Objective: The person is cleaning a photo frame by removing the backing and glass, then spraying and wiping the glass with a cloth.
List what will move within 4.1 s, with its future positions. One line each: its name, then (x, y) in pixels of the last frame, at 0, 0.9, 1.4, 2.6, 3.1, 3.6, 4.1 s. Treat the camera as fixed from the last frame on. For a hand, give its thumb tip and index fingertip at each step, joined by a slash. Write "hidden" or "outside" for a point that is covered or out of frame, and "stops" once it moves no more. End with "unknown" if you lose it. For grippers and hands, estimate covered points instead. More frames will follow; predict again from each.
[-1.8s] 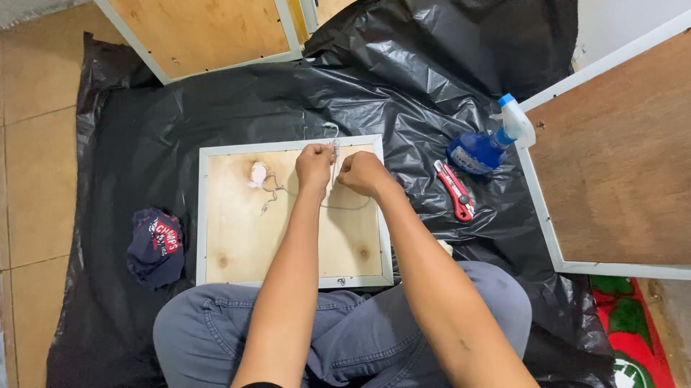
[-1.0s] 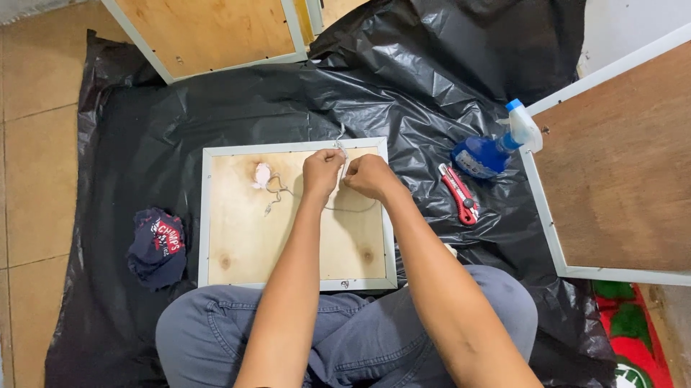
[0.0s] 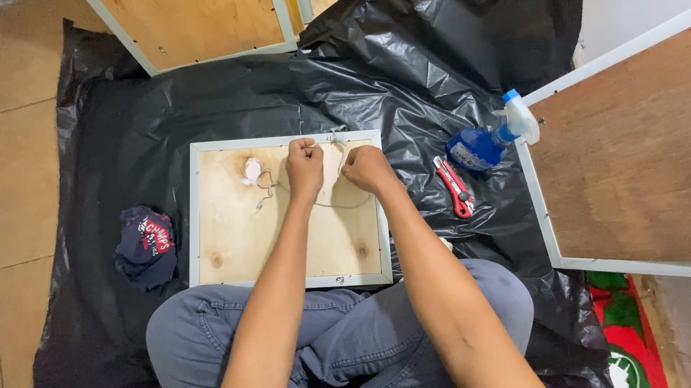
white hanging string: (333, 185) (337, 171) stops
left hand: (316, 149)/(313, 145) (319, 144)/(320, 140) (329, 154)/(328, 152) (327, 149)/(323, 151) (331, 147)/(328, 145) (332, 139)/(333, 129) (332, 152)/(330, 151)

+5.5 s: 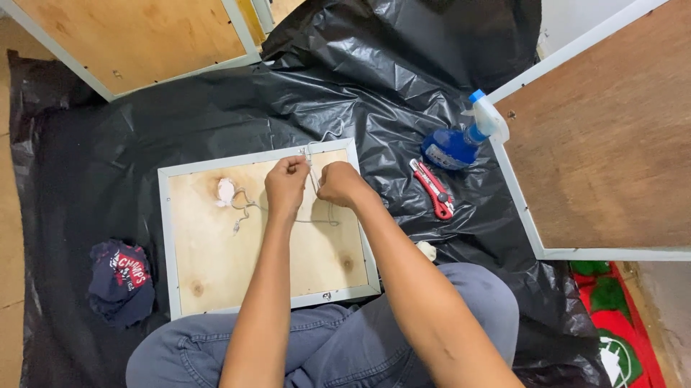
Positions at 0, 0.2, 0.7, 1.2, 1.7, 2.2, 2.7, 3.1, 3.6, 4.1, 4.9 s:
left hand: (306, 168)/(305, 162) (310, 167)/(308, 166) (292, 166)/(292, 164) (296, 163)/(288, 146) (323, 166)/(330, 166) (298, 172)/(298, 159) (305, 168)/(307, 166) (303, 167)/(305, 169) (298, 177)/(293, 175) (299, 193)/(295, 197) (296, 173)/(291, 169)

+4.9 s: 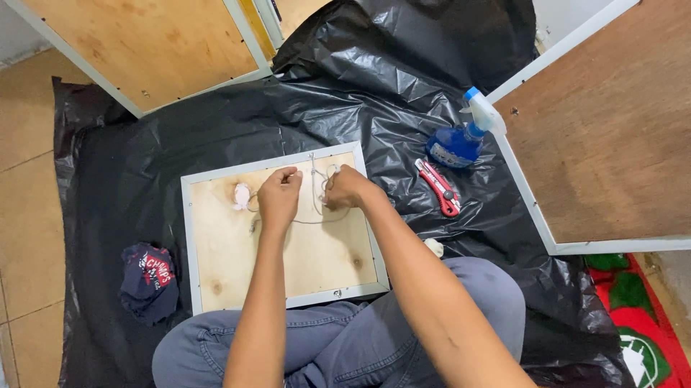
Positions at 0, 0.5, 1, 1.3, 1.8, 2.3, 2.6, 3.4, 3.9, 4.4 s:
left hand: (300, 175)/(295, 171) (309, 175)/(306, 162) (311, 169)/(311, 168) (313, 166)/(312, 162) (302, 170)/(307, 173) (292, 180)/(292, 174) (307, 179)/(306, 171) (307, 169)/(309, 168) (308, 168)/(311, 166) (322, 177)/(328, 179)
right hand: (324, 202)/(325, 196) (325, 222)/(327, 218) (324, 222)/(321, 216) (327, 225)/(326, 214) (330, 219)/(331, 210) (318, 232)/(317, 228) (315, 230)/(314, 231) (327, 232)/(330, 232) stops

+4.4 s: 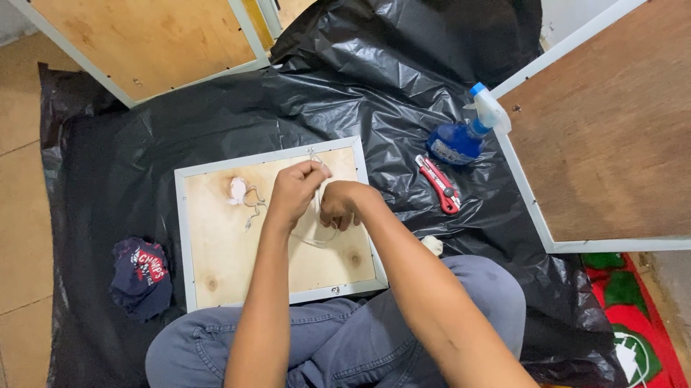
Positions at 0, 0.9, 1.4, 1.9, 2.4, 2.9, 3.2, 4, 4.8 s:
white hanging string: (318, 196) (314, 195) (316, 192) (320, 256) (307, 229) (301, 252) (306, 207) (348, 119) (384, 87)
left hand: (325, 172)/(330, 174) (315, 161)/(315, 157) (308, 195)/(311, 205) outside (262, 237)/(261, 233) (254, 227)/(302, 216) (282, 226)/(296, 234) (294, 225)/(302, 219) (192, 229)/(180, 231)
right hand: (330, 224)/(332, 225) (324, 227)/(320, 224) (330, 212)/(326, 203) (318, 174)/(315, 178) (281, 234)/(281, 235) (269, 232)/(264, 242) (306, 202)/(305, 178) (337, 121)/(341, 130) (346, 200)/(366, 182)

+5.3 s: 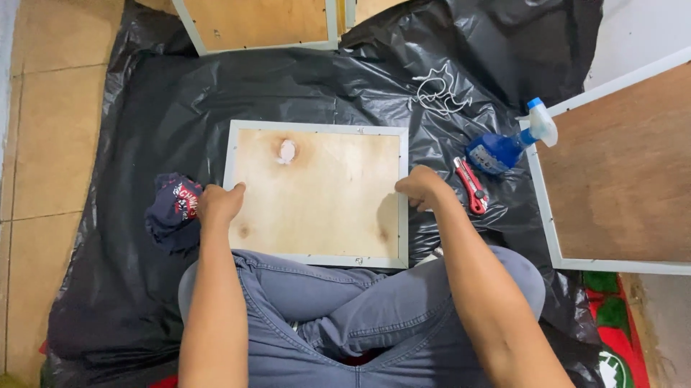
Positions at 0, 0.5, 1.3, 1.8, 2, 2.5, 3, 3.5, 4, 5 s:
small white photo frame: (316, 194) (333, 169) (338, 179) (337, 176) (338, 177) (338, 177) (336, 177) (335, 178) (336, 178) (344, 247)
stained plywood backing board: (316, 194) (333, 169) (338, 179) (336, 176) (337, 177) (338, 177) (335, 178) (334, 178) (335, 179) (343, 148)
left hand: (239, 185)/(217, 193) (246, 177)/(237, 183) (331, 171)/(319, 119) (339, 160)/(325, 112) (341, 154)/(324, 117) (355, 143)/(327, 124) (357, 135)/(326, 124) (350, 125)/(325, 123) (348, 126)/(325, 124) (241, 176)/(247, 183)
right hand: (400, 190)/(411, 189) (416, 159)/(424, 158) (403, 169)/(418, 155) (406, 171)/(414, 161) (405, 174)/(415, 162) (390, 179)/(408, 157) (395, 177)/(419, 155) (401, 173)/(421, 164) (406, 168)/(420, 161) (444, 124)/(445, 113)

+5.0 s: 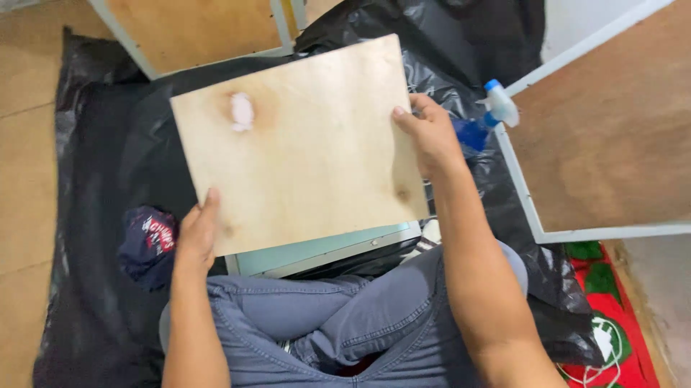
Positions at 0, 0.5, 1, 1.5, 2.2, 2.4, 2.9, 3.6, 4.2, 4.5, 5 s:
stained plywood backing board: (304, 149) (275, 108) (282, 107) (282, 101) (104, 58) (163, 30) (228, 11) (228, 23) stops
light blue paper sheet: (297, 257) (297, 257) (297, 257) (297, 257) (297, 257) (297, 257) (297, 257) (297, 257) (301, 204) stops
left hand: (208, 192)/(217, 198) (201, 185)/(220, 187) (238, 188)/(247, 187) (222, 191)/(171, 171) (149, 128)/(119, 121) (161, 89)/(144, 80) (187, 65)/(172, 43) (287, 228)/(240, 215) (297, 229)/(241, 215) (295, 225)/(244, 208) (263, 212)/(253, 207)
right hand: (400, 111)/(400, 101) (307, 218)/(299, 193) (294, 199)/(293, 198) (355, 163)/(349, 158) (338, 181)/(340, 160) (337, 187)/(338, 166) (331, 189)/(334, 170) (351, 181)/(365, 150) (345, 212)/(365, 161) (342, 207)/(363, 162) (361, 173)/(383, 155)

